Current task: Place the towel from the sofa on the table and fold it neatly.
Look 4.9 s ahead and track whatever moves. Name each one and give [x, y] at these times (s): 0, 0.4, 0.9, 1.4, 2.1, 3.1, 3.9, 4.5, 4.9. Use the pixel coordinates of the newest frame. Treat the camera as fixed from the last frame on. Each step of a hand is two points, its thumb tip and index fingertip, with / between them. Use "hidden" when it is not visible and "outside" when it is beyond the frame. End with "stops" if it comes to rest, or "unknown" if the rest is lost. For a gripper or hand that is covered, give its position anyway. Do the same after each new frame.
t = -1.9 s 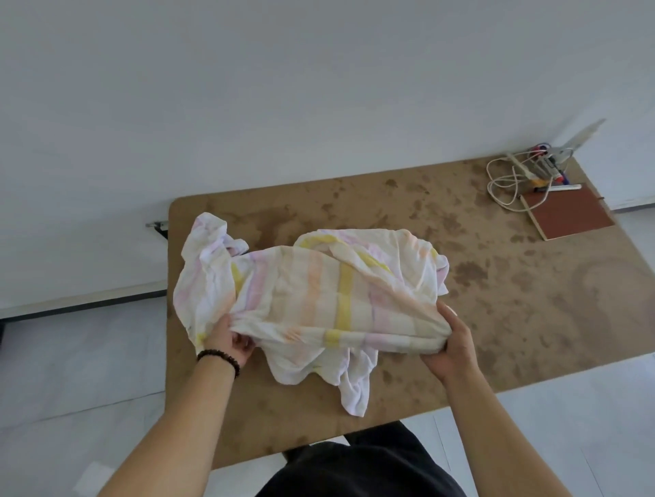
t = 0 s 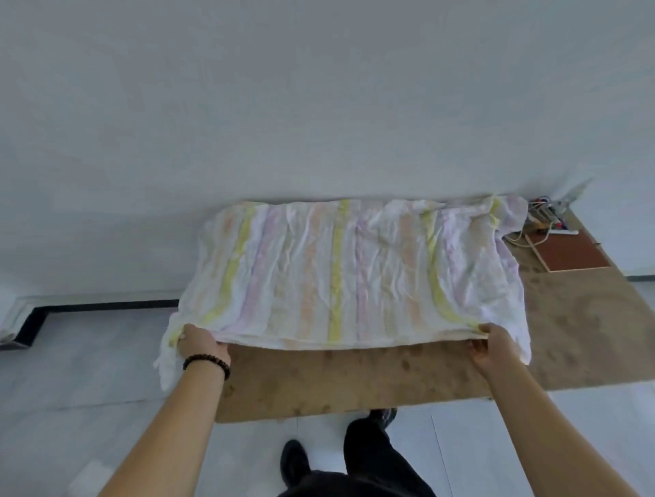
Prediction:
white towel with pastel stripes: [353, 275] [369, 297] [391, 299] [386, 295] [364, 326] [363, 285] [348, 257] [341, 256] [347, 276]
left hand: [219, 336]/[201, 335] [232, 407]/[231, 404] [254, 434]/[254, 431] [263, 419]/[263, 402] [245, 470]/[251, 461] [257, 217]/[255, 210] [246, 226]/[231, 221] [244, 254]/[221, 247] [263, 221]/[247, 209]
right hand: [477, 330]/[484, 324] [474, 390]/[479, 388] [499, 388]/[505, 399] [397, 404]/[394, 398] [408, 457]/[396, 450] [339, 209]/[335, 208] [288, 228]/[294, 214] [283, 238]/[293, 221] [301, 230]/[313, 214]

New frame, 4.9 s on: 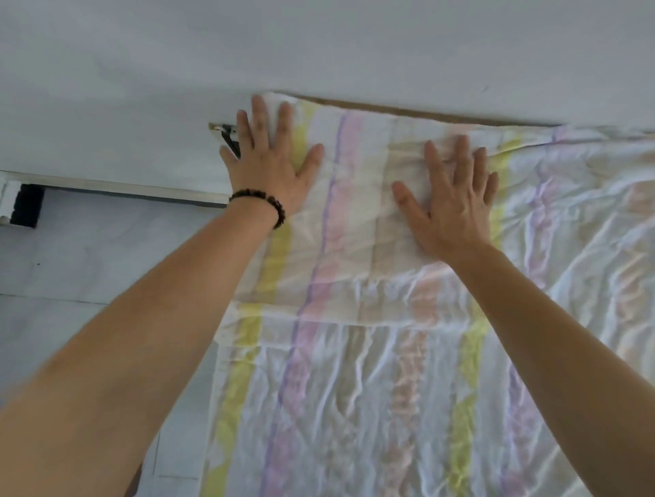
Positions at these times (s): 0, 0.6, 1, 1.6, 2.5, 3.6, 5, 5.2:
white towel with pastel stripes: [486, 328] [523, 356] [477, 379] [535, 466] [576, 403] outside outside outside
left hand: [317, 146]/[284, 106] [239, 245]/[205, 218] [262, 461]/[227, 402] outside/[285, 478] outside outside outside outside
right hand: [401, 185]/[432, 143] [402, 224]/[443, 183] [310, 455]/[350, 402] outside/[465, 464] outside outside outside outside

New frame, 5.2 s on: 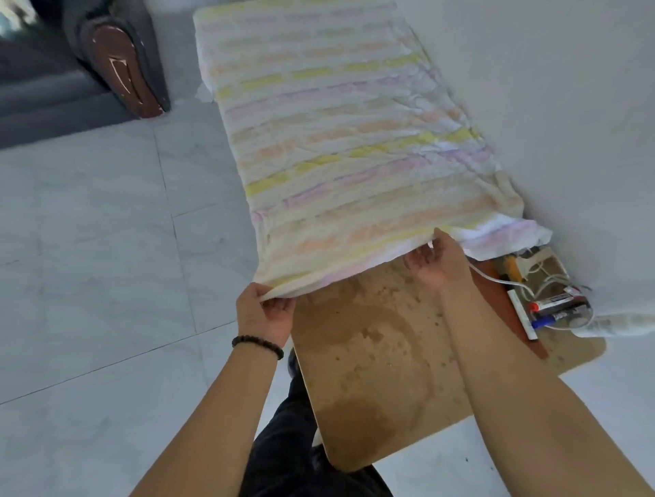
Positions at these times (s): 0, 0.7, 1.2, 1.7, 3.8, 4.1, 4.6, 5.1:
white towel with pastel stripes: [353, 143] [361, 179] [362, 189] [366, 180] [335, 153] [292, 111] [289, 69] [316, 110]
left hand: [277, 290]/[276, 275] [252, 359]/[249, 360] [292, 341]/[303, 344] [287, 339]/[289, 335] [211, 311]/[212, 308] [186, 222]/[186, 226] [161, 108]/[163, 111] [183, 69]/[186, 97]
right hand: [428, 230]/[422, 232] [444, 313]/[443, 302] [473, 266]/[469, 272] [456, 259]/[457, 265] [485, 242]/[485, 237] [474, 146]/[472, 151] [432, 36]/[430, 44] [366, 65]/[384, 71]

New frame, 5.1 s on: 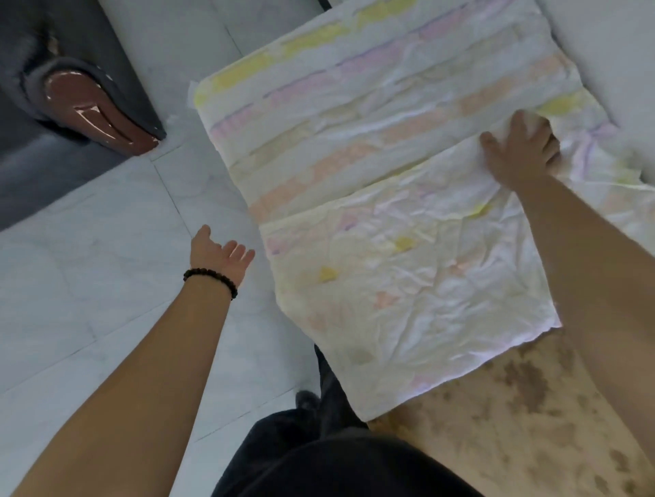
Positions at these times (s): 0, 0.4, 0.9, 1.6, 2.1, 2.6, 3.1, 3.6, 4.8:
white towel with pastel stripes: [399, 195] [422, 183] [418, 164] [445, 149] [431, 152] [431, 170] [437, 191] [408, 175] [340, 210]
left hand: [214, 225]/[223, 245] [358, 166]/[333, 132] [438, 183]/[460, 150] [436, 183]/[453, 142] [438, 183]/[453, 140] [440, 167]/[462, 137] [386, 173]/[367, 171] [330, 211]/[310, 208] [302, 244]/[318, 224]
right hand: [490, 132]/[514, 125] [490, 137]/[531, 124] [556, 139]/[611, 131] [629, 79]/[630, 74] [631, 200]/outside [555, 201]/[601, 205] [402, 236]/[437, 226] [413, 174]/[409, 180] [369, 385]/[402, 418]

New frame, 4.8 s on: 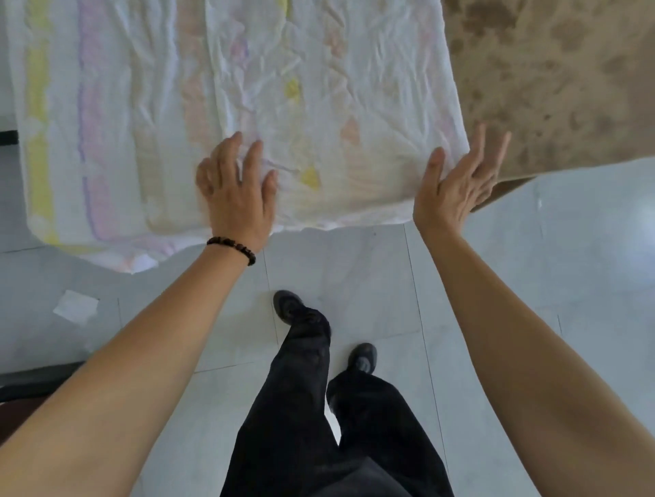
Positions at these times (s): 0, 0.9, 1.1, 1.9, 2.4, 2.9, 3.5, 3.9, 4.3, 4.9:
white towel with pastel stripes: [246, 102] [246, 73] [239, 56] [205, 63] [95, 13] [112, 51] outside [202, 18] [273, 66] [344, 37]
left hand: [269, 170]/[254, 149] [204, 233]/[193, 224] [105, 230]/[81, 224] [98, 165]/[122, 178] outside outside outside [123, 253]/[115, 256] [262, 297]/[260, 281] [421, 247]/[423, 244]
right hand: [440, 149]/[482, 128] [417, 191]/[478, 167] [289, 174]/[300, 133] [59, 139]/[55, 90] outside outside outside outside [289, 51]/[279, 52] outside

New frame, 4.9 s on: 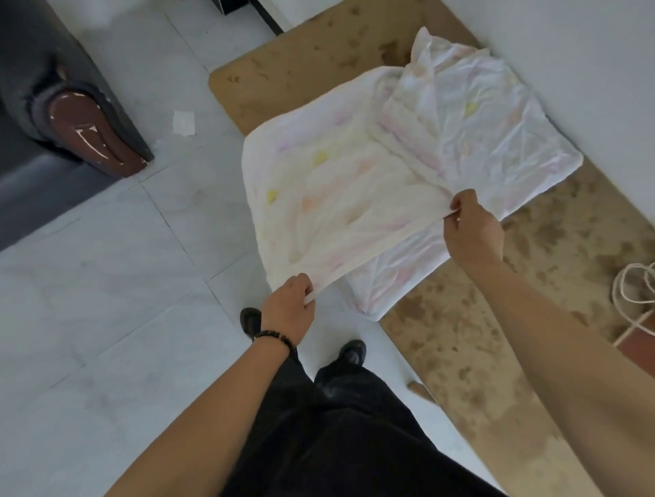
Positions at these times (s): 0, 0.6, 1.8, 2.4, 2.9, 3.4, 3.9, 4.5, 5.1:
white towel with pastel stripes: [394, 174] [410, 183] [413, 148] [437, 132] [441, 151] [445, 144] [439, 143] [435, 147] [432, 136]
left hand: [306, 298]/[306, 296] [341, 333]/[352, 309] [392, 75]/[401, 67] [480, 28]/[483, 34] [484, 63]/[487, 64] [462, 66]/[457, 65] [477, 15]/[475, 19] [480, 84]/[484, 61] [422, 128]/[434, 105]
right hand: [457, 216]/[456, 210] [477, 251]/[473, 244] [408, 150]/[410, 146] [585, 128]/[567, 144] [562, 183]/[566, 191] [550, 165]/[560, 169] [587, 123]/[589, 133] [514, 136]/[543, 137] [454, 162]/[481, 159]

